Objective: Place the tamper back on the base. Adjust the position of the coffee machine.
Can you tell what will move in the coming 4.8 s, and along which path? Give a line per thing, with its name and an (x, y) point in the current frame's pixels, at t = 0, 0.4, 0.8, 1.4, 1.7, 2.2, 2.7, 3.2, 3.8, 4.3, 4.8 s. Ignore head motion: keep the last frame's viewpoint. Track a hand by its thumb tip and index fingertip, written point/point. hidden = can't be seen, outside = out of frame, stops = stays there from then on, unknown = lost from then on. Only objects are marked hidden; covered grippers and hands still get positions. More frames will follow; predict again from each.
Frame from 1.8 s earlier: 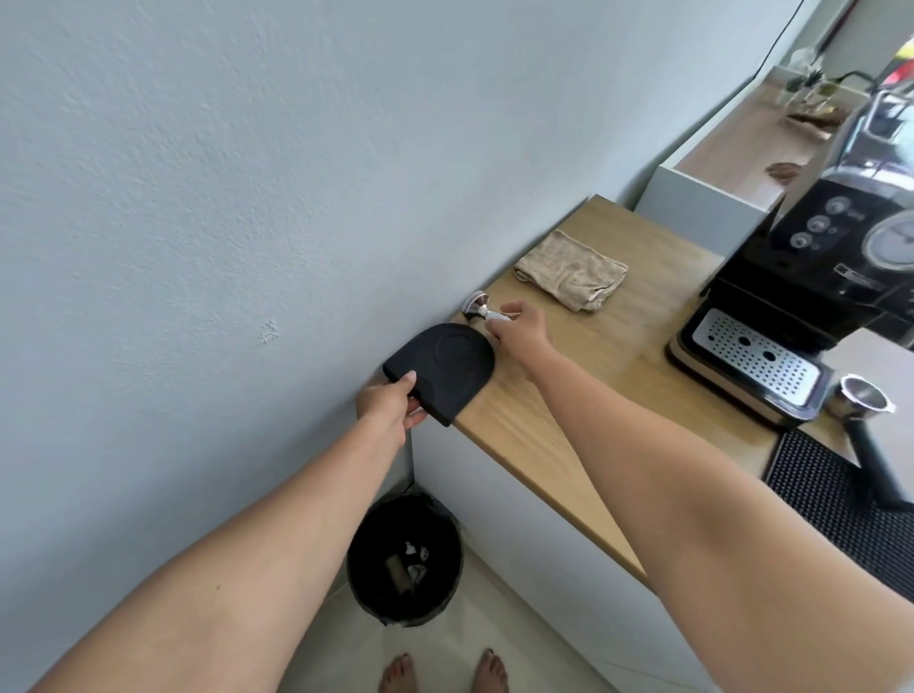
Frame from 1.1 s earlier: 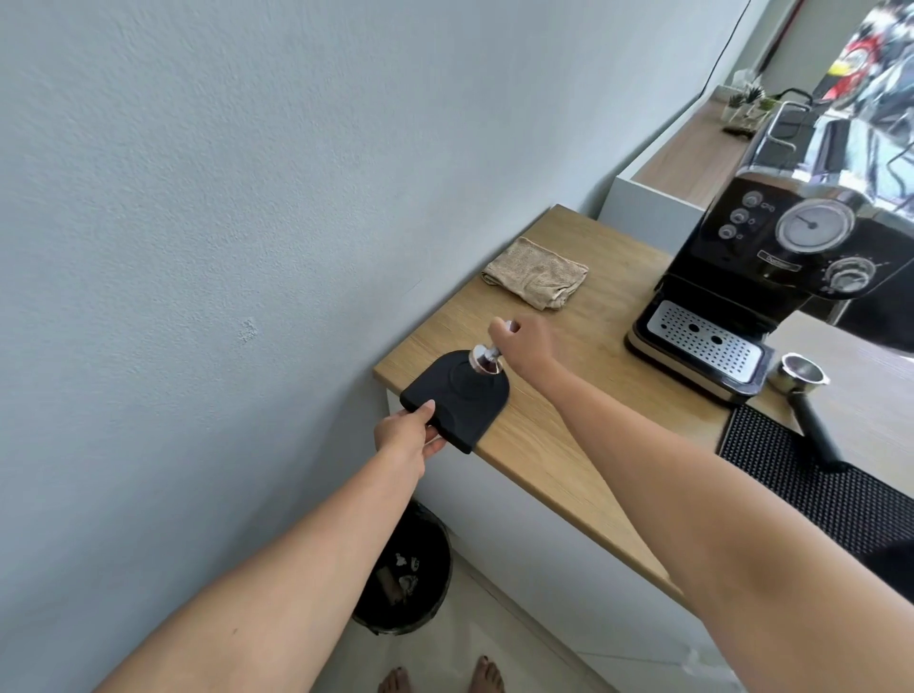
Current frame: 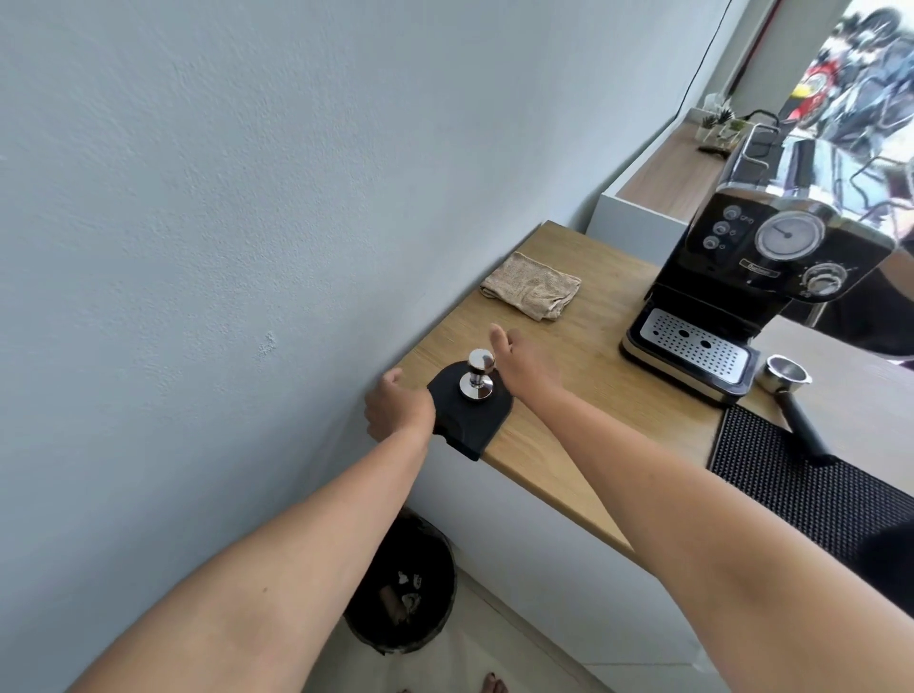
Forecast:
portafilter with black handle: (793, 403) (793, 403) (793, 403) (793, 403) (793, 403) (793, 403) (793, 403) (791, 398) (777, 355) (704, 315) (697, 309)
left hand: (413, 391)/(398, 371) (482, 318)/(500, 309) (607, 360)/(596, 334) (676, 370)/(638, 336) (678, 361)/(660, 336) (684, 340)/(661, 314) (676, 337)/(637, 306) (674, 340)/(632, 304) stops
right hand: (494, 324)/(500, 354) (592, 352)/(585, 365) (690, 388)/(694, 382) (705, 389)/(759, 384) (723, 381)/(751, 372) (723, 368)/(748, 358) (771, 375)/(797, 366) (792, 416)/(811, 416) (785, 379)/(795, 370) (727, 333)/(733, 318) (718, 332)/(724, 314)

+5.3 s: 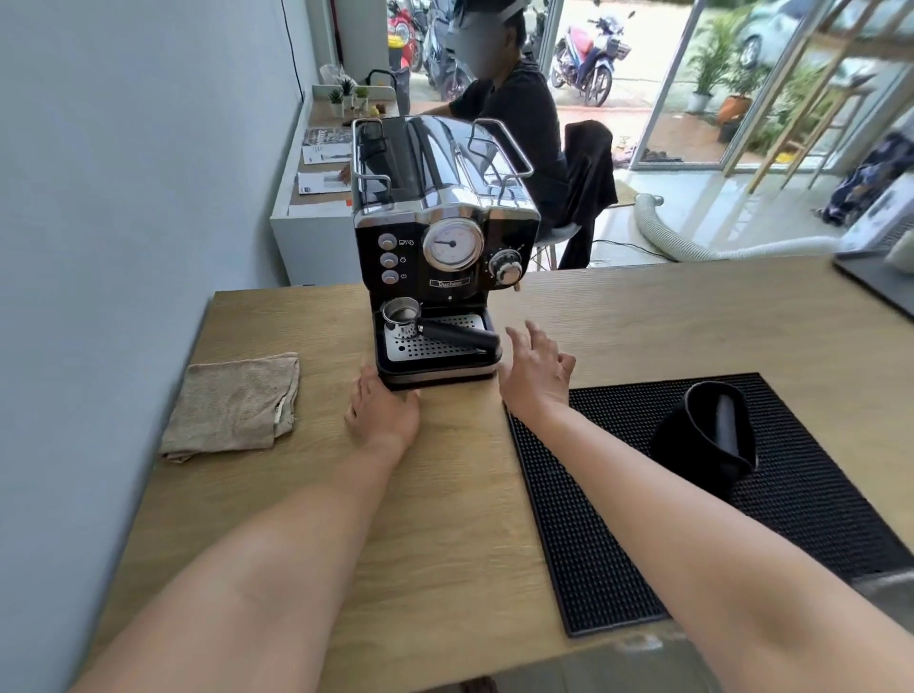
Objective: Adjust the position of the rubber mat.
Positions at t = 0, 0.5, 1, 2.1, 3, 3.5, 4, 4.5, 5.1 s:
large black rubber bar mat: (693, 493) (693, 493) (673, 501) (677, 496) (532, 512) (491, 513) (487, 504) stops
black knock box: (708, 434) (708, 434) (708, 434) (701, 437) (541, 458) (502, 452) (499, 447) stops
left hand: (414, 388)/(365, 362) (494, 431)/(479, 401) (549, 468)/(516, 429) (570, 478)/(565, 488) (384, 506)/(360, 501) (343, 530)/(329, 541) (340, 538)/(322, 533) (333, 542)/(313, 531) (327, 545)/(308, 520)
right hand: (504, 363)/(511, 326) (636, 381)/(637, 353) (796, 427)/(793, 411) (848, 471)/(848, 460) (705, 472)/(695, 459) (658, 481)/(655, 475) (652, 484)/(658, 473) (653, 487)/(658, 473) (663, 489)/(669, 474)

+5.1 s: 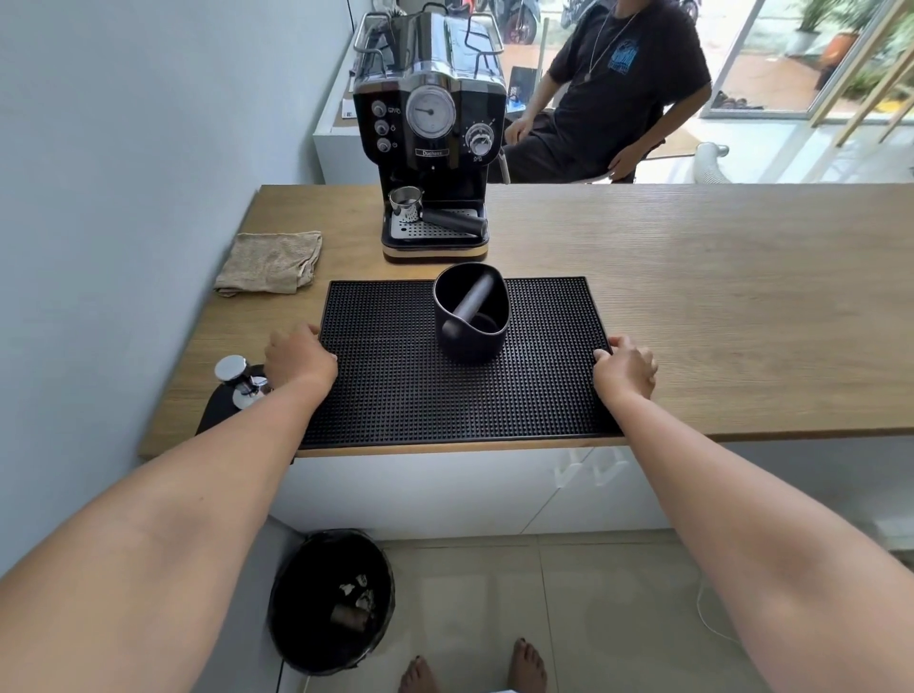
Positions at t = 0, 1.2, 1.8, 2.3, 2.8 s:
black knock box: (471, 310) (472, 308) (547, 278) (563, 269) (561, 270)
left hand: (327, 354)/(314, 337) (455, 332)/(437, 322) (513, 277)/(509, 267) (532, 258)/(526, 245) (529, 259)/(520, 245)
right hand: (605, 349)/(615, 342) (489, 257)/(479, 269) (590, 259)/(585, 252) (609, 261)/(604, 249) (603, 259)/(612, 242)

